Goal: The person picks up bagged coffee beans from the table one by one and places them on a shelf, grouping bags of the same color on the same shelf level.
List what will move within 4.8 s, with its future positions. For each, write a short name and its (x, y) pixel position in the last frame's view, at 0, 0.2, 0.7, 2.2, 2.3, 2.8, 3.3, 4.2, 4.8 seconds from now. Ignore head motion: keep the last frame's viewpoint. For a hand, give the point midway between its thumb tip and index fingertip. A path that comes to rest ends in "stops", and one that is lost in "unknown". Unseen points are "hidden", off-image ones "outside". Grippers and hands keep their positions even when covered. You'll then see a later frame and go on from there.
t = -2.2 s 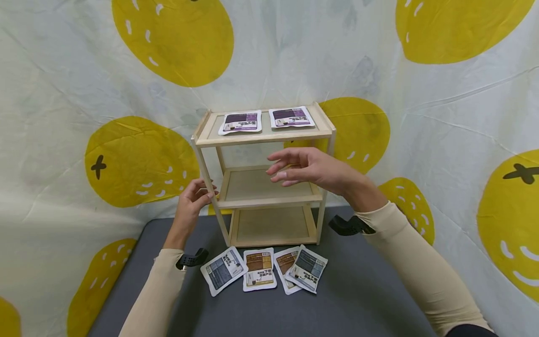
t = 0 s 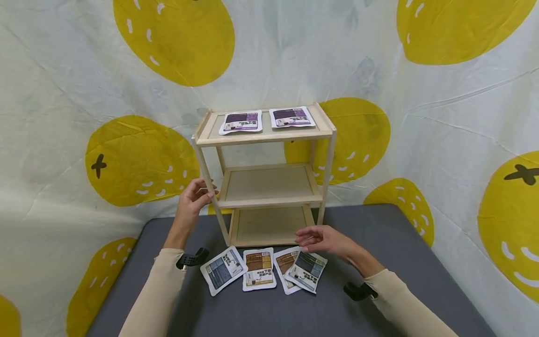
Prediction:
blue-gray coffee bag: (307, 270) (307, 270) (307, 270) (302, 268) (302, 271) (300, 271) (298, 272) (293, 258) (291, 247)
right hand: (305, 243) (309, 247) (319, 253) (315, 261) (314, 262) (309, 265) (307, 266) (303, 254) (301, 243)

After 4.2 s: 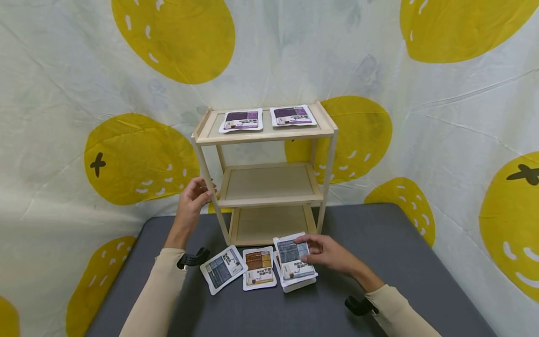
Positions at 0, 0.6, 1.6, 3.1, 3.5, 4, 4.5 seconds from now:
blue-gray coffee bag: (294, 257) (292, 247) (292, 212) (283, 182) (285, 181) stops
right hand: (304, 253) (301, 242) (300, 204) (294, 172) (295, 170) (296, 168) (302, 166)

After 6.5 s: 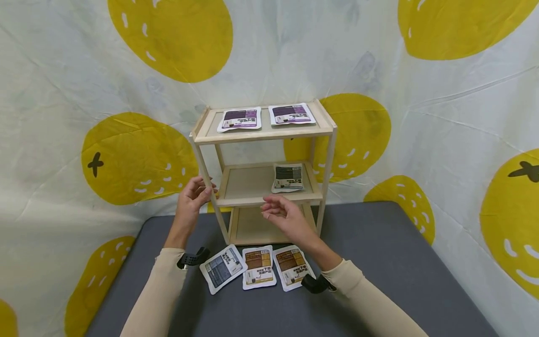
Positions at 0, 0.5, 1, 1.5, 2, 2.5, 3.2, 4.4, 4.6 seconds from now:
blue-gray coffee bag: (223, 269) (223, 269) (223, 269) (223, 269) (220, 272) (222, 294) (219, 307) (238, 290) (242, 288)
right hand: (269, 207) (255, 233) (243, 249) (241, 254) (239, 259) (237, 277) (232, 289) (237, 287) (241, 283)

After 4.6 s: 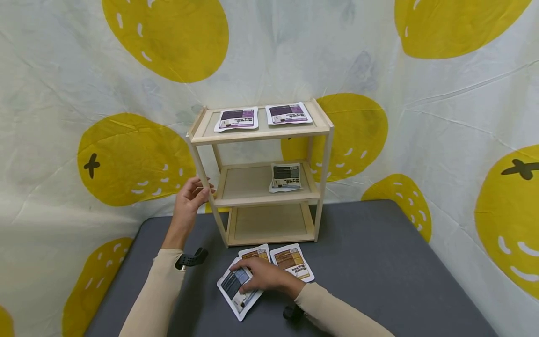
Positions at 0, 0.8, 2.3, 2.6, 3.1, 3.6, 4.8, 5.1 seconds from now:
blue-gray coffee bag: (240, 288) (248, 281) (249, 257) (250, 245) (247, 228) (246, 216) (247, 183) (248, 182)
right hand: (239, 283) (252, 274) (260, 251) (263, 240) (262, 223) (264, 207) (264, 178) (263, 178)

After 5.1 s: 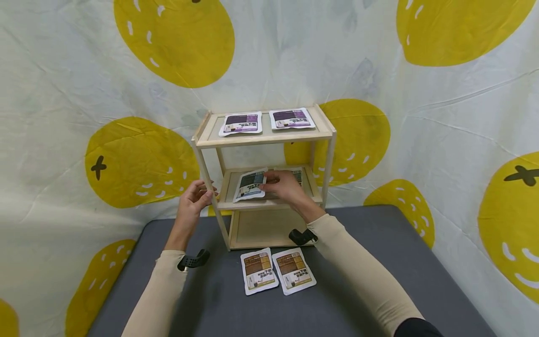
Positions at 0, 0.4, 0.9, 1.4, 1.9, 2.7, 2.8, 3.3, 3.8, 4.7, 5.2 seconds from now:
right hand: (266, 181) (265, 179) (264, 182) (267, 190) (269, 211) (280, 237) (282, 240) (293, 248) (299, 254) (301, 260) (301, 264)

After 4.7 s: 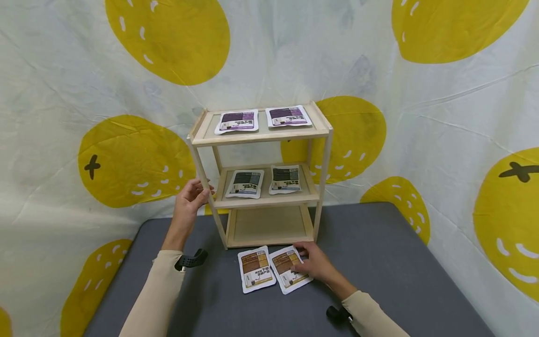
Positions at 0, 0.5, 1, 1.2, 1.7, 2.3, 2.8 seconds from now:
brown-orange coffee bag: (291, 270) (289, 272) (291, 273) (292, 272) (294, 267) (291, 258) (287, 248)
right hand: (298, 259) (299, 262) (299, 260) (297, 264) (299, 258) (298, 249) (297, 241)

